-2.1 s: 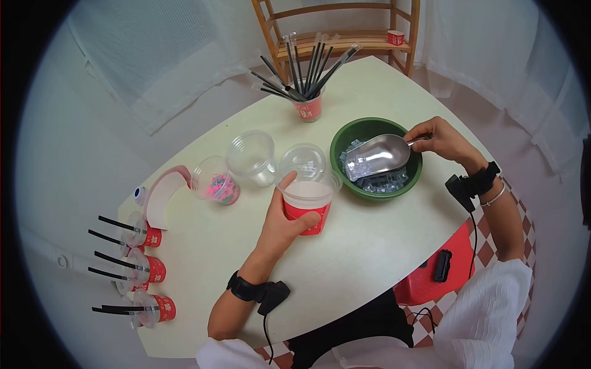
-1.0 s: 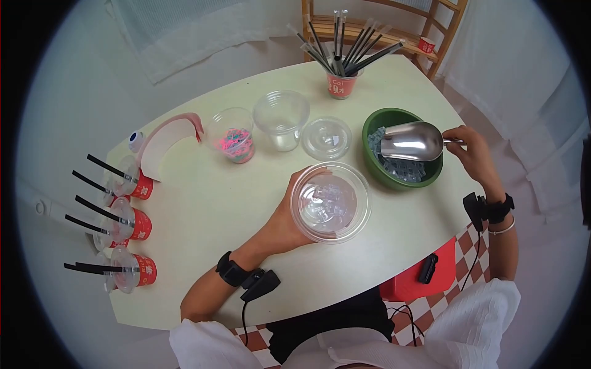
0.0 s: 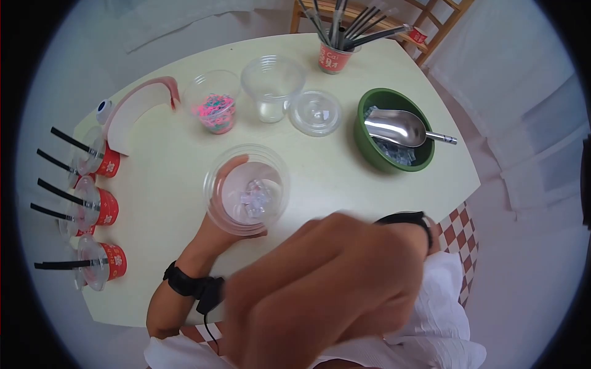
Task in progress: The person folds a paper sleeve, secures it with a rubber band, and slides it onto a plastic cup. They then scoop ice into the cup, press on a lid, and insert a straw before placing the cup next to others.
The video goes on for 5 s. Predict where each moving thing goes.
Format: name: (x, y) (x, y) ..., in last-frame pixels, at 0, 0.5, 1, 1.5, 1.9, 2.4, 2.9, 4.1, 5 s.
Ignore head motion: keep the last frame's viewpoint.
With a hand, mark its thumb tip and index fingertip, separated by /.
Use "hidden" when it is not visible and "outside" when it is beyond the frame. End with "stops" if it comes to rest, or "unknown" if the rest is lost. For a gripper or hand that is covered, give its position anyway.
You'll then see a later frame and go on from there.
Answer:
clear plastic lid: (316, 113) (316, 113) (316, 113) (316, 113) (316, 113) (316, 113) (315, 113) (288, 173) (269, 179)
left hand: (271, 235)/(245, 158) (266, 230)/(233, 157) (263, 233)/(232, 158) (263, 224)/(237, 158) (262, 228)/(235, 155) (260, 228)/(238, 159) (260, 229)/(239, 158) (268, 228)/(241, 162) (267, 228)/(245, 169)
right hand: (294, 362)/(274, 365) outside outside (237, 368)/outside (319, 158)/(309, 158) (326, 135)/(324, 131) (326, 128)/(327, 127) (294, 158)/(283, 171) (236, 242)/(217, 170)

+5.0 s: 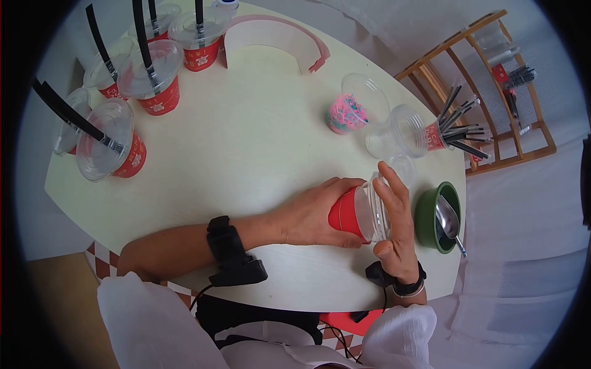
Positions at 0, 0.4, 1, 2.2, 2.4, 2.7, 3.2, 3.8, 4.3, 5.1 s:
clear plastic cup with red sleeve: (356, 213) (354, 212) (351, 216) (354, 203) (352, 205) (355, 209) (344, 202) (353, 199) (353, 203) (297, 223)
clear plastic lid: (380, 209) (376, 208) (375, 215) (369, 199) (368, 201) (369, 208) (353, 199) (364, 197) (364, 201) (311, 222)
black straw: hidden hidden hidden (518, 185) (497, 226) (504, 208) (487, 192) (413, 170) (407, 179) (328, 185)
left hand: (359, 246)/(358, 184) (358, 245)/(358, 184) (355, 250)/(358, 189) (357, 245)/(362, 173) (354, 245)/(361, 171) (352, 249)/(362, 178) (347, 243)/(351, 171) (355, 240)/(358, 165) (348, 243)/(360, 169) (310, 271)/(311, 183)
right hand: (377, 254)/(373, 181) (367, 253)/(365, 184) (351, 256)/(355, 190) (559, 219)/(554, 196) (540, 242)/(533, 203) (520, 206)/(502, 174) (487, 180)/(478, 174) (471, 186)/(473, 168) outside outside

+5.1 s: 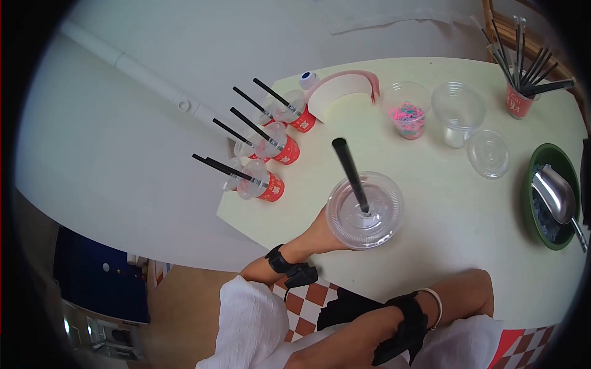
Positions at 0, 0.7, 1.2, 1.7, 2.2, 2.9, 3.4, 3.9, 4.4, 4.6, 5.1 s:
clear plastic cup with red sleeve: (362, 214) (307, 187) (304, 178) (298, 173) stops
clear plastic lid: (365, 210) (294, 182) (290, 173) (286, 166) stops
black straw: (353, 177) (270, 167) (267, 158) (262, 151) stops
left hand: (364, 251)/(360, 181) (311, 206)/(291, 183) (325, 212)/(317, 183) (341, 207)/(344, 186) (420, 262)/(438, 253) (421, 267)/(437, 261) (419, 268)/(436, 263) (418, 269)/(436, 263) (420, 268)/(436, 264) stops

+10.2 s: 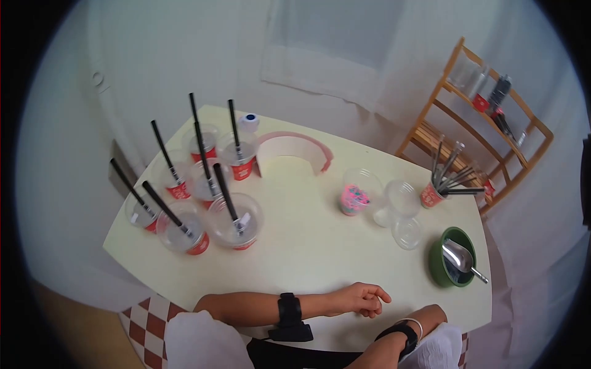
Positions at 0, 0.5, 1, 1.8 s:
left hand: (381, 305)/(388, 303) (380, 302)/(388, 300) (372, 315)/(381, 315) (366, 330)/(375, 330)

